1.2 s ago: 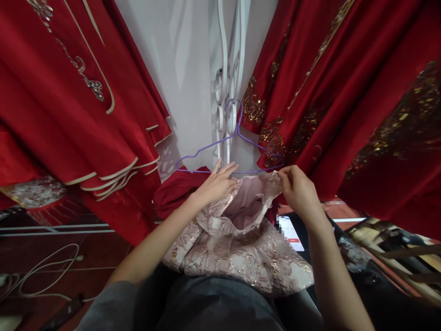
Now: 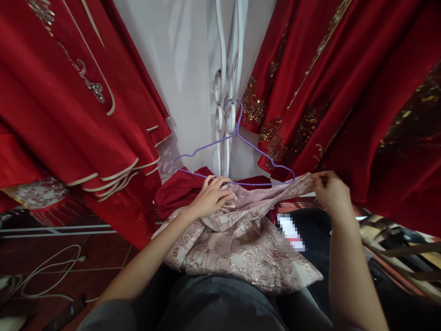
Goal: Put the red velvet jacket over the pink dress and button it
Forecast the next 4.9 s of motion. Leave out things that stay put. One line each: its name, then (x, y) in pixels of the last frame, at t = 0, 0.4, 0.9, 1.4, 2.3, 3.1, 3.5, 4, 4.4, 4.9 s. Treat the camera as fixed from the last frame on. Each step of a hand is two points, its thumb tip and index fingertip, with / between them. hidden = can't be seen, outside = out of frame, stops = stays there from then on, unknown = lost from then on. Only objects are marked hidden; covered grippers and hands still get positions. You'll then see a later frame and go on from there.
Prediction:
pink brocade dress: (236, 239) (236, 239) (235, 238) (227, 231) stops
red velvet jacket: (179, 190) (179, 190) (179, 190) (179, 190) (179, 190) (175, 180) (216, 159) (225, 160) (230, 159) (230, 158)
left hand: (233, 198)/(231, 200) (236, 199)/(236, 203) (232, 188)/(234, 192) (170, 174)/(170, 174) (192, 152)/(194, 156) (195, 150)/(194, 151) (195, 129)/(198, 133) (191, 124)/(193, 126) (184, 123)/(183, 125) (175, 122)/(177, 126)
right hand: (316, 179)/(315, 178) (297, 161)/(295, 161) (277, 156)/(277, 156) (277, 156)/(278, 158) (272, 159)/(272, 162) (272, 153)/(276, 165) (262, 141)/(252, 167) (254, 154)/(254, 160) (269, 153)/(268, 145) (288, 155)/(280, 150)

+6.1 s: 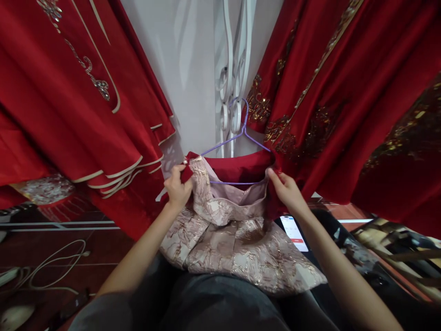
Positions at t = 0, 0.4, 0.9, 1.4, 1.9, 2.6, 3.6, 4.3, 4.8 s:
red velvet jacket: (238, 169) (236, 175) (233, 181) (234, 181) (234, 180) (236, 180) (235, 178) (234, 179) (232, 183)
left hand: (190, 174)/(185, 170) (227, 192)/(228, 190) (226, 193)/(221, 191) (229, 189)/(232, 185) (240, 191)/(237, 189) (239, 190)/(236, 190) (239, 189)/(239, 189) (221, 189)/(235, 191) (211, 196)/(222, 200)
right hand: (269, 170)/(272, 182) (231, 189)/(232, 197) (246, 190)/(248, 178) (236, 195)/(240, 180) (243, 189)/(242, 180) (244, 189)/(243, 177) (243, 190)/(241, 175) (250, 203)/(247, 194) (224, 210)/(220, 198)

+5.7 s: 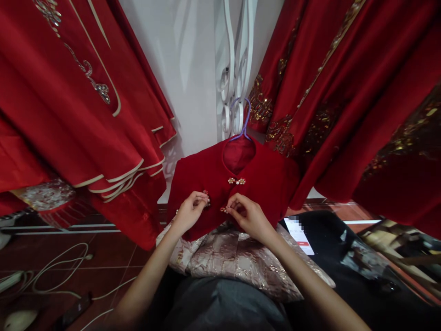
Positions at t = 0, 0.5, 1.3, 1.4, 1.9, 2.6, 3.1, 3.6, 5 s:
left hand: (207, 200)/(206, 198) (211, 203)/(211, 196) (212, 202)/(211, 198) (212, 203)/(211, 199) (202, 206)/(206, 202) (207, 225)/(212, 222) (204, 229)/(212, 226) (210, 228)/(209, 224) (209, 222)/(212, 221)
right hand: (229, 210)/(228, 210) (218, 198)/(215, 198) (217, 200)/(214, 198) (217, 200)/(214, 199) (224, 201)/(221, 200) (235, 224)/(231, 220) (233, 231)/(235, 226) (220, 224)/(225, 225) (217, 218)/(210, 206)

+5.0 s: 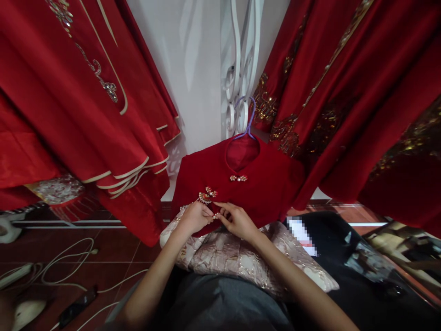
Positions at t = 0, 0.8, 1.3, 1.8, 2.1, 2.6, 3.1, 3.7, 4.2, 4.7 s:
red velvet jacket: (238, 185) (239, 185) (239, 185) (239, 186) (238, 186) (239, 185) (240, 187) (239, 188) (241, 159) (240, 166)
left hand: (212, 219)/(215, 218) (215, 225)/(214, 219) (216, 220)/(215, 218) (211, 199)/(212, 196) (211, 197)/(214, 192) (219, 191)/(219, 192) (242, 180)/(240, 177) (233, 171)/(235, 161) (185, 155)/(190, 147) (189, 149)/(194, 152)
right hand: (220, 216)/(213, 203) (242, 206)/(237, 199) (221, 223)/(221, 218) (228, 230)/(227, 225) (229, 231)/(228, 227) (230, 230)/(230, 225) (245, 218)/(243, 214) (251, 182)/(245, 171) (270, 163)/(289, 155) (285, 160)/(291, 159)

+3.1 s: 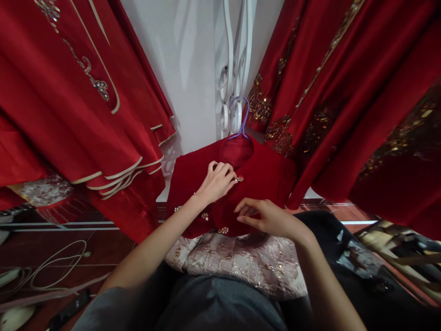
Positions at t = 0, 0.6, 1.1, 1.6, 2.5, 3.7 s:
pink brocade dress: (233, 258) (233, 258) (233, 258) (233, 258) (236, 231) (238, 248)
red velvet jacket: (234, 188) (233, 189) (235, 160) (234, 167) (184, 197) (184, 197)
left hand: (236, 180)/(234, 178) (227, 172)/(229, 162) (179, 156)/(184, 148) (183, 149)/(188, 153) (198, 153)/(198, 158) (201, 185)/(202, 189)
right hand: (238, 219)/(236, 215) (244, 183)/(238, 172) (263, 164)/(282, 156) (278, 160)/(284, 159) unknown

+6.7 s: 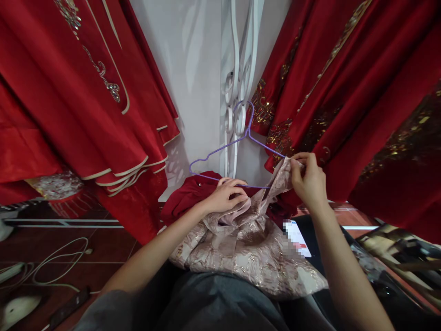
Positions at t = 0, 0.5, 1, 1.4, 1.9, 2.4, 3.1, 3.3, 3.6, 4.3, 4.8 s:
pink brocade dress: (241, 243) (236, 232) stops
red velvet jacket: (189, 196) (189, 196) (189, 196) (189, 196) (189, 196) (189, 196) (189, 196) (189, 196) (189, 196) (182, 196) (223, 166)
left hand: (247, 197)/(246, 202) (176, 173)/(179, 174) (196, 154)/(199, 157) (177, 164)/(179, 165) (183, 155)/(185, 157) (170, 168)/(173, 169) (215, 147)/(218, 150) (214, 149)/(218, 149) (204, 155)/(207, 154) (193, 169)/(190, 168) (195, 149)/(194, 148)
right hand: (294, 161)/(291, 158) (289, 162)/(288, 162) (288, 163)/(289, 163) (289, 163)/(290, 163) (289, 163)/(290, 163) (289, 164)/(289, 164) (277, 154)/(273, 154) (268, 156)/(269, 151) (279, 166)/(278, 157) (281, 158)/(278, 162) (269, 157)/(265, 172)

